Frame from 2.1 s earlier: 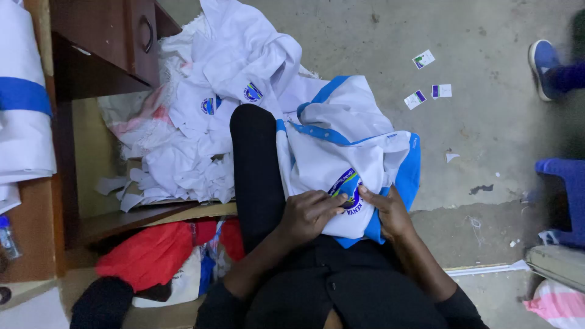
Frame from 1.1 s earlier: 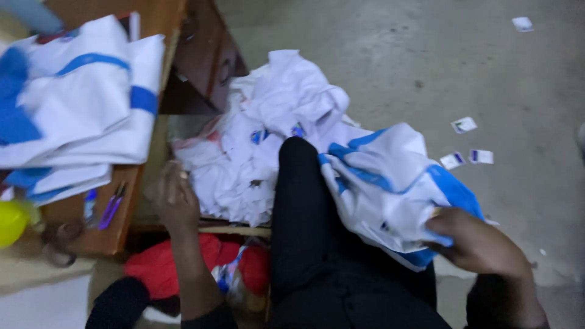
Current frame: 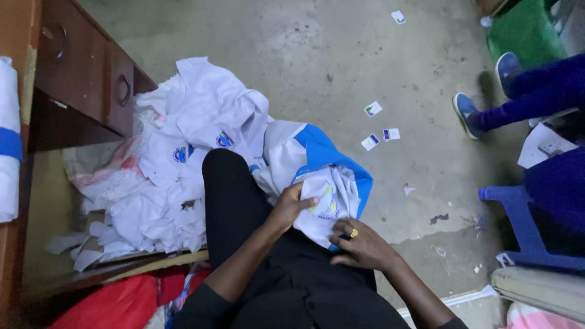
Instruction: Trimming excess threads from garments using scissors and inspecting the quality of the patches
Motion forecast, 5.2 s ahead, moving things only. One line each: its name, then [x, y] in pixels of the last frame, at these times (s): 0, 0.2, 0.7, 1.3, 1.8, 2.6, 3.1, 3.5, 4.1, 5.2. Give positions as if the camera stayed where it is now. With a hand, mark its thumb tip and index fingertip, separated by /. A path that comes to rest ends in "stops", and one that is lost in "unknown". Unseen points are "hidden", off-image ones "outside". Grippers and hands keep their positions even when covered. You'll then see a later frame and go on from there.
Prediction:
white polo shirt with blue collar and trim: [315, 178] [316, 182] [316, 179] [319, 181] [317, 181] [314, 180] [316, 182] [317, 180] [324, 175] [328, 174]
torn white backing scrap: hidden hidden hidden hidden hidden [344, 276] [347, 261] [350, 249] hidden hidden
left hand: [319, 202]/[316, 188] [325, 215]/[320, 224] [324, 213]/[317, 202] [312, 194]/[304, 200] [322, 215]/[332, 207] [340, 277]/[343, 276] [314, 200]/[306, 195] [336, 257]/[340, 252] [158, 201]/[160, 205] [307, 183]/[314, 184]
right hand: [330, 261]/[329, 237] [361, 200]/[353, 199] [358, 193]/[353, 189] [344, 196]/[354, 198] [335, 197]/[334, 171] [319, 192]/[323, 188] [318, 201]/[325, 202] [328, 191]/[333, 192] [353, 193]/[363, 195] [353, 219]/[359, 215]

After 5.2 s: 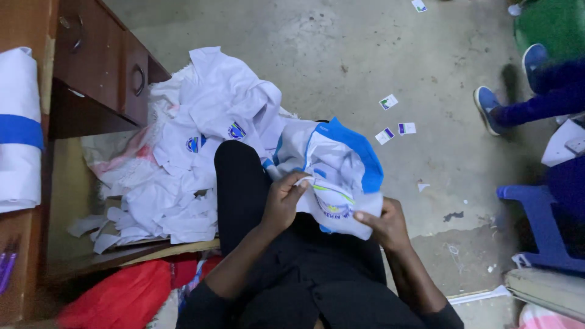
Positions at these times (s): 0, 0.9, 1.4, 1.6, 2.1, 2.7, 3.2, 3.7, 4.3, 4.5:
white polo shirt with blue collar and trim: [329, 174] [317, 184] [308, 180] [308, 181] [332, 174] [325, 177] [332, 184] [328, 170] [308, 165] [318, 162]
large dark-handled scissors: outside outside outside outside outside outside [80, 247] [240, 199] [305, 212] [306, 207]
left hand: [307, 182]/[314, 183] [298, 165]/[298, 151] [297, 202]/[276, 183] [290, 204]/[296, 201] [246, 195]/[247, 189] outside [16, 202]/[16, 216] [246, 236]/[247, 213] [313, 235]/[306, 241] [311, 238]/[306, 247]
right hand: [353, 218]/[360, 214] [300, 223]/[307, 220] [313, 212]/[311, 205] [320, 217]/[320, 212] [374, 162]/[362, 161] [355, 196]/[354, 181] [391, 184]/[385, 177] [361, 160]/[358, 152] [346, 135]/[338, 127] [347, 134]/[338, 126]

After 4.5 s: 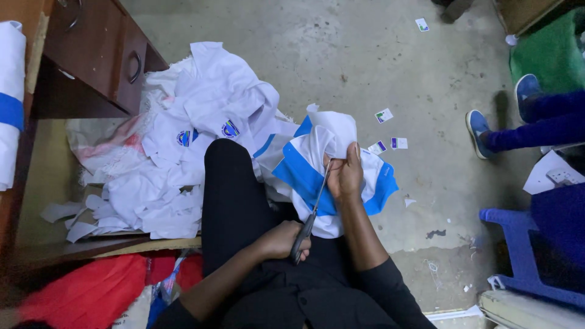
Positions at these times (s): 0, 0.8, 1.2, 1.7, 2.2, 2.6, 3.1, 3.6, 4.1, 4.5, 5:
white polo shirt with blue collar and trim: [324, 169] [322, 174] [322, 170] [318, 171] [317, 171] [315, 171] [312, 171] [315, 172] [311, 177] [313, 179] [326, 185]
large dark-handled scissors: [313, 215] [296, 202] [286, 207] [276, 206] [271, 211] [260, 217] [263, 225] [260, 232] [258, 229] [239, 204] [146, 189]
white strip of embroidery backing: hidden hidden [307, 170] [297, 199] [292, 206] [315, 199] [301, 222] [297, 221] [274, 232] [276, 232] hidden
left hand: [312, 245]/[306, 254] [303, 227]/[297, 231] [294, 229]/[289, 231] [266, 242]/[264, 234] [265, 240]/[263, 240] [233, 225]/[231, 224] [240, 260]/[236, 252] [238, 264]/[236, 261] [248, 261]/[238, 258] [274, 237]/[268, 215] [166, 203]/[160, 206]
right hand: [357, 144]/[349, 134] [321, 179]/[316, 172] [309, 191]/[302, 186] [303, 196]/[297, 205] [291, 208]/[294, 220] [334, 182]/[315, 179] [304, 214]/[302, 211] [291, 229]/[295, 229] [274, 237]/[268, 226] [267, 223]/[265, 216] [304, 208]/[304, 203]

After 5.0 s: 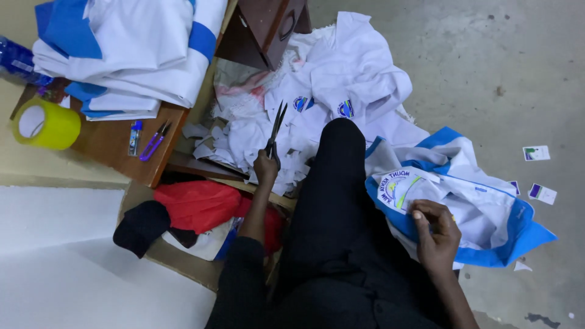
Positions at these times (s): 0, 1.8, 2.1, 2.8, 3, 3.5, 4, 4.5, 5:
white polo shirt with blue collar and trim: [452, 199] [442, 208] [441, 209] [450, 190] [432, 191] [433, 191] [427, 187] stops
large dark-handled scissors: [273, 137] hidden hidden [151, 162] stops
right hand: [416, 212]/[418, 208] [440, 233]/[429, 241] [453, 230]/[452, 226] [510, 207]/[515, 194] [472, 230]/[470, 216] [458, 239]/[457, 234] [455, 239]/[452, 236] [433, 240]/[424, 241] [429, 242]/[424, 236]

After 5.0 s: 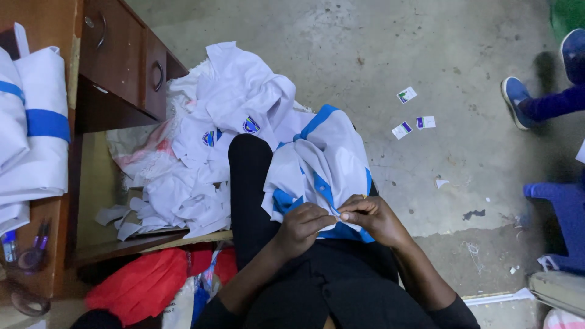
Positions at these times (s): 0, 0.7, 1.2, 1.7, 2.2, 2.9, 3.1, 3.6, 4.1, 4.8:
white polo shirt with blue collar and trim: [318, 172] [315, 171] [316, 172] [316, 171] [320, 174] [322, 179] [319, 184] [316, 177] [314, 177] [317, 173]
left hand: [325, 218]/[336, 218] [335, 218]/[343, 206] [338, 222]/[342, 209] [335, 218]/[338, 211] [334, 217]/[336, 214] [295, 213]/[293, 211] [321, 236]/[313, 238] [331, 238]/[331, 237] [316, 232]/[327, 224] [327, 230]/[331, 220]
right hand: [341, 220]/[336, 217] [343, 223]/[344, 216] [348, 223]/[348, 219] [344, 221]/[344, 216] [345, 220]/[346, 232] [364, 214]/[365, 205] [354, 214]/[354, 208] [339, 229]/[337, 221] [333, 233]/[332, 225] [342, 226]/[342, 218]

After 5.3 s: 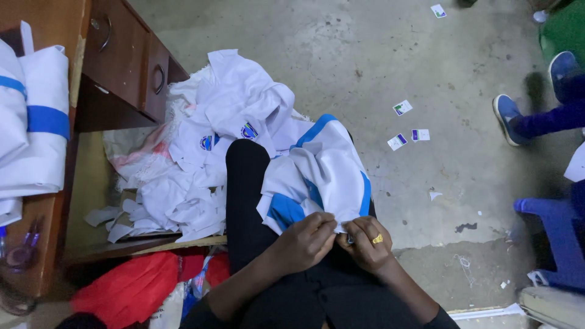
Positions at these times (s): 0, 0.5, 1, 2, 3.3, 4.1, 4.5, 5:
white polo shirt with blue collar and trim: [315, 178] [309, 178] [312, 179] [316, 176] [312, 179] [325, 176] [325, 177] [284, 66]
left hand: [330, 237]/[338, 221] [330, 225]/[337, 215] [330, 224]/[335, 219] [335, 223]/[337, 211] [335, 221]/[335, 220] [314, 211]/[303, 182] [289, 203]/[290, 192] [158, 46]/[167, 43]
right hand: [342, 227]/[346, 224] [341, 225]/[342, 223] [341, 220]/[339, 221] [346, 219]/[337, 208] [340, 228]/[343, 231] [377, 147]/[372, 146] [375, 179]/[368, 165] [404, 42]/[398, 29]

